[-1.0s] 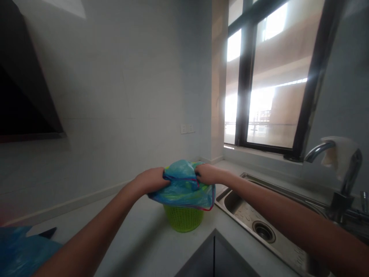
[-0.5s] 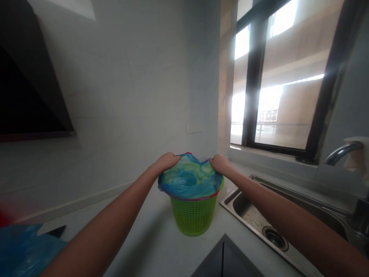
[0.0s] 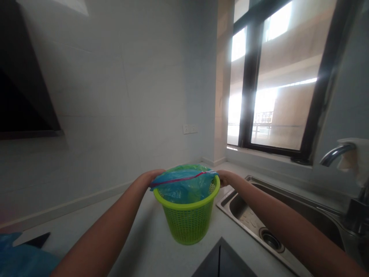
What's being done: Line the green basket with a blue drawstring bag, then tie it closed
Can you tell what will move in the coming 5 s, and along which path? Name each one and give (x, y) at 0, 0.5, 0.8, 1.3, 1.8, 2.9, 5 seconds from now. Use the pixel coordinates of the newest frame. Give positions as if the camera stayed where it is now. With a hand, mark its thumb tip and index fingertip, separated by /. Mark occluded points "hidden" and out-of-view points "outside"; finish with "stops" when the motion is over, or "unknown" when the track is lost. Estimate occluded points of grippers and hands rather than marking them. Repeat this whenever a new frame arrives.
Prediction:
blue drawstring bag: (184, 185) (187, 186) (186, 184) (186, 186) (187, 186) (184, 188) (189, 192)
green plastic basket: (187, 212) (187, 212) (187, 212) (187, 212) (188, 213) (186, 215) (191, 223)
right hand: (210, 180)/(211, 180) (219, 181)/(213, 176) (217, 186)/(209, 182) (214, 183)/(215, 188) (216, 193)/(216, 197) (216, 187)/(221, 190) (223, 192)/(232, 196)

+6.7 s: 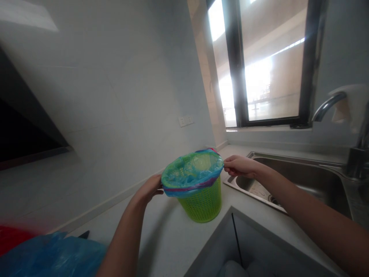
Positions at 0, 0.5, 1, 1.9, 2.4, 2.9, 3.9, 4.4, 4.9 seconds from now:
blue drawstring bag: (193, 172) (194, 170) (195, 167) (199, 172) (196, 176) (196, 178) (196, 180) (196, 178) (193, 177)
right hand: (220, 168)/(228, 170) (221, 165)/(222, 164) unknown

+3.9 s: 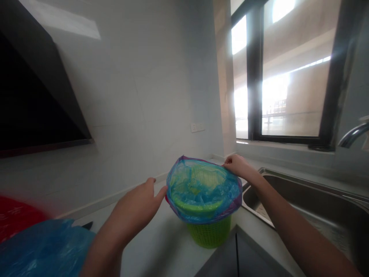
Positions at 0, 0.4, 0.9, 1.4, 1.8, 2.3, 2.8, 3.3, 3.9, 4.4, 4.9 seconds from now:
blue drawstring bag: (203, 189) (203, 188) (201, 186) (192, 176) (199, 172) (202, 174) (206, 175) (201, 176) (201, 177) (202, 178) (208, 179)
left hand: (171, 190)/(164, 183) (176, 186)/(170, 196) (174, 168)/(171, 171) (147, 163)/(143, 164) (149, 163)/(145, 166) (153, 161)/(153, 159) (170, 173)/(168, 176) (160, 165)/(160, 167) (159, 164)/(155, 169) (168, 170)/(162, 169) (175, 174)/(175, 176)
right hand: (224, 165)/(226, 170) (223, 167)/(224, 168) (225, 168)/(225, 169) (232, 150)/(233, 151) (244, 141)/(246, 141) (237, 148)/(240, 147) (254, 143)/(257, 143) (239, 147)/(242, 143) (239, 152)/(245, 152) (241, 152)/(247, 153) (249, 151)/(253, 149)

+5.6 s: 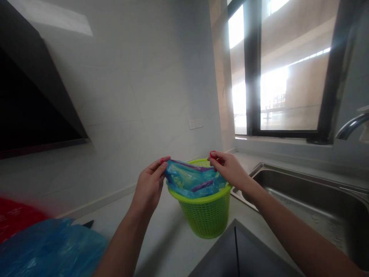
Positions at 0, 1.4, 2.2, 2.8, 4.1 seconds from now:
blue drawstring bag: (194, 179) (196, 173) (197, 173) (197, 173) (203, 180)
left hand: (169, 163)/(169, 159) (159, 162)/(149, 151) (161, 164)/(153, 157) (148, 161)/(150, 162) (199, 162)/(206, 158)
right hand: (210, 160)/(208, 163) (237, 151)/(240, 148) (237, 151)/(240, 146) (238, 147)/(240, 148) (202, 160)/(196, 161)

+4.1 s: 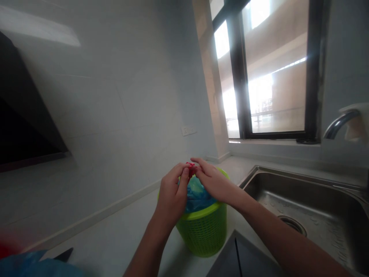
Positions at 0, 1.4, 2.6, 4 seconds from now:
blue drawstring bag: (197, 192) (197, 197) (195, 192) (195, 183)
left hand: (192, 172)/(199, 167) (202, 179)/(198, 173) (190, 173)/(192, 170) (175, 166)/(168, 165)
right hand: (195, 169)/(189, 171) (192, 170)/(192, 169) (195, 173)/(190, 172) (214, 156)/(217, 158)

